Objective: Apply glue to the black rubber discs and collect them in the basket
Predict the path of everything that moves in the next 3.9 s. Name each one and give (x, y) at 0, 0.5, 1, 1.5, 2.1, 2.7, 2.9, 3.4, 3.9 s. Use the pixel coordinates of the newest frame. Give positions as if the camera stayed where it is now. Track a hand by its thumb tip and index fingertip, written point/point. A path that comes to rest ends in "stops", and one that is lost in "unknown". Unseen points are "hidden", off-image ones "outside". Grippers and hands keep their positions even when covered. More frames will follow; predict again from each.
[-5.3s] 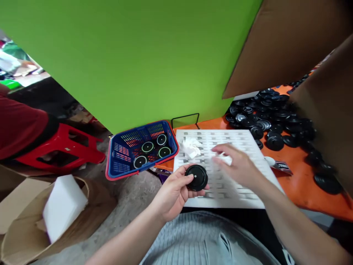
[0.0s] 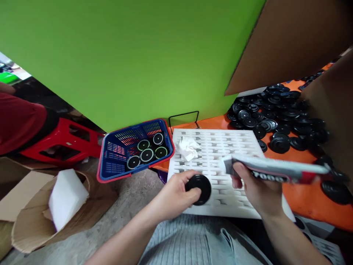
black rubber disc: (198, 189) (189, 171) (192, 169) (206, 187) (212, 197) (216, 203) (217, 203) (220, 203) (222, 204)
B-7000 glue tube: (273, 171) (212, 142) (222, 133) (239, 157) (276, 212) (280, 221) (282, 222) (287, 226) (291, 229)
left hand: (199, 191)/(207, 184) (188, 175)/(194, 174) (191, 174)/(197, 161) (210, 188)/(213, 183) (214, 199)/(219, 195) (223, 200)/(221, 200) (224, 200)/(222, 199) (228, 205)/(226, 188) (231, 206)/(223, 189)
right hand: (232, 163)/(235, 177) (195, 144)/(200, 149) (206, 136)/(207, 141) unknown

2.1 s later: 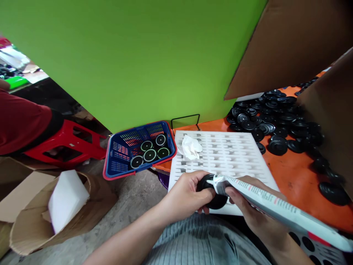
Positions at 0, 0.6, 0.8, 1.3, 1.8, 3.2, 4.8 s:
black rubber disc: (213, 192) (217, 198) (218, 197) (221, 198) (222, 198) (226, 200) (222, 194)
B-7000 glue tube: (273, 207) (278, 215) (280, 216) (286, 220) (290, 223) (291, 225) (285, 230)
left hand: (215, 194)/(219, 191) (223, 194)/(222, 195) (224, 194)/(222, 194) (228, 198)/(226, 184) (231, 199)/(223, 185) (230, 202)/(229, 187) (230, 194)/(224, 180)
right hand: (228, 189)/(228, 189) (235, 189)/(235, 196) (238, 190)/(236, 194) (243, 193)/(247, 200) (247, 193)/(252, 205) (251, 198)/(256, 211) (251, 200)/(255, 212)

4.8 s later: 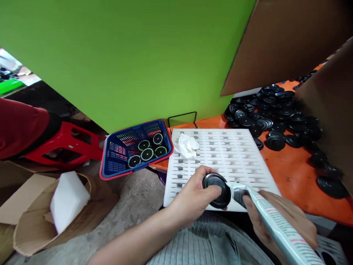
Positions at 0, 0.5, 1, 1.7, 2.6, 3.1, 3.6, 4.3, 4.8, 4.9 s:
black rubber disc: (217, 191) (213, 162) (209, 136) stops
black rubber disc: hidden hidden hidden (279, 141) (232, 170) (207, 173) (217, 192) (220, 197) stops
B-7000 glue tube: (276, 225) (289, 183) (262, 177) (253, 179) (253, 173) (313, 191) (286, 201) (283, 222) (288, 226) (288, 226)
left hand: (225, 191)/(219, 177) (218, 163)/(220, 155) (210, 133)/(210, 129) (223, 168)/(219, 158) (236, 171)/(242, 167) (214, 172)/(212, 164) (223, 193)/(229, 187) (227, 201)/(235, 193) (231, 199)/(230, 190) (231, 199)/(228, 190)
right hand: (246, 197)/(249, 208) (260, 173)/(262, 194) (251, 180)/(256, 205) (283, 138)/(273, 136) (249, 177)/(246, 188) (290, 198)/(270, 182) (240, 191)/(235, 181) (239, 197)/(247, 211) unknown

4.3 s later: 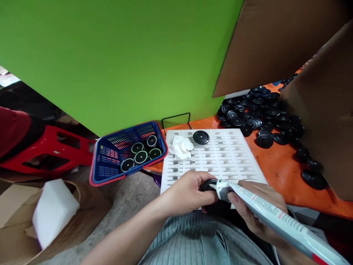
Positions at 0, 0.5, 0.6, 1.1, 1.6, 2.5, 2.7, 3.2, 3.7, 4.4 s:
black rubber disc: (215, 197) (217, 197) (217, 197) (218, 198) (221, 200) (221, 201) (220, 199) (219, 197) (218, 196) (215, 194)
B-7000 glue tube: (273, 216) (277, 219) (277, 220) (281, 222) (282, 224) (277, 226) (276, 226) (274, 225) (274, 224) (271, 223)
left hand: (221, 200)/(228, 192) (225, 197)/(224, 189) (225, 198)/(222, 189) (226, 199)/(224, 186) (228, 200)/(229, 189) (224, 203)/(221, 189) (223, 201)/(229, 188) (221, 200)/(225, 187) (220, 198)/(224, 184) (221, 194)/(225, 182)

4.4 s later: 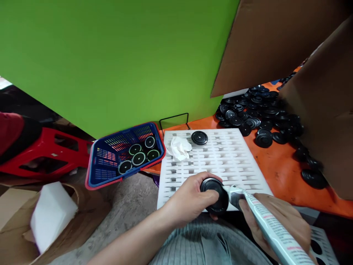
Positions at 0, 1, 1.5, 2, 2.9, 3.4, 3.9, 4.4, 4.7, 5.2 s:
black rubber disc: (214, 197) (213, 164) (220, 147) stops
black rubber disc: hidden hidden (231, 118) (231, 113) (211, 197) (214, 201) (219, 201) (222, 200) (221, 199) (220, 198)
B-7000 glue tube: (270, 227) (309, 213) (308, 191) (313, 188) (278, 216) (280, 221) (279, 227) (278, 226) (277, 226) (275, 227)
left hand: (220, 197)/(223, 184) (225, 164)/(224, 156) (234, 114)/(231, 118) (234, 112)/(233, 109) (216, 206)/(221, 192) (220, 206)/(223, 192) (226, 199)/(219, 190) (231, 200)/(219, 188) (229, 200)/(227, 189) (227, 198)/(221, 187)
right hand: (243, 196)/(249, 215) (258, 188)/(261, 185) (272, 184)/(268, 189) (285, 175)/(277, 189) (230, 198)/(222, 186) (232, 196)/(234, 207) (238, 200)/(240, 210) (243, 200)/(246, 212) (245, 199)/(247, 212) (247, 201)/(248, 213)

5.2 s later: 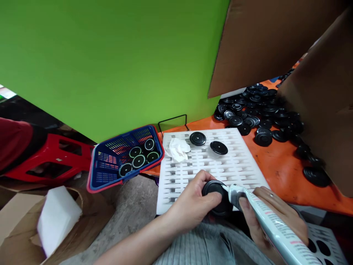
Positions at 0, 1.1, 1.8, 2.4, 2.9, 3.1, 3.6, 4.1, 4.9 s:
black rubber disc: (217, 198) (215, 199) (216, 200) (215, 197) (209, 180) (203, 161) (200, 156) stops
black rubber disc: hidden hidden hidden hidden hidden hidden (240, 118) (258, 117) (214, 209)
B-7000 glue tube: (271, 226) (269, 228) (270, 231) (267, 231) (286, 226) (293, 196) (292, 185) (298, 186) (280, 224)
left hand: (223, 198)/(218, 187) (218, 199)/(218, 188) (220, 199)/(219, 187) (220, 198)/(217, 185) (214, 180)/(213, 169) (206, 163)/(209, 153) (242, 111)/(235, 119) (262, 111)/(259, 113) (221, 217)/(221, 195)
right hand: (244, 201)/(244, 212) (244, 201)/(248, 219) (244, 202)/(246, 217) (243, 207)/(245, 222) (245, 201)/(249, 201) (262, 182)/(264, 195) (270, 178)/(271, 193) (279, 178)/(272, 190) (232, 205)/(224, 189)

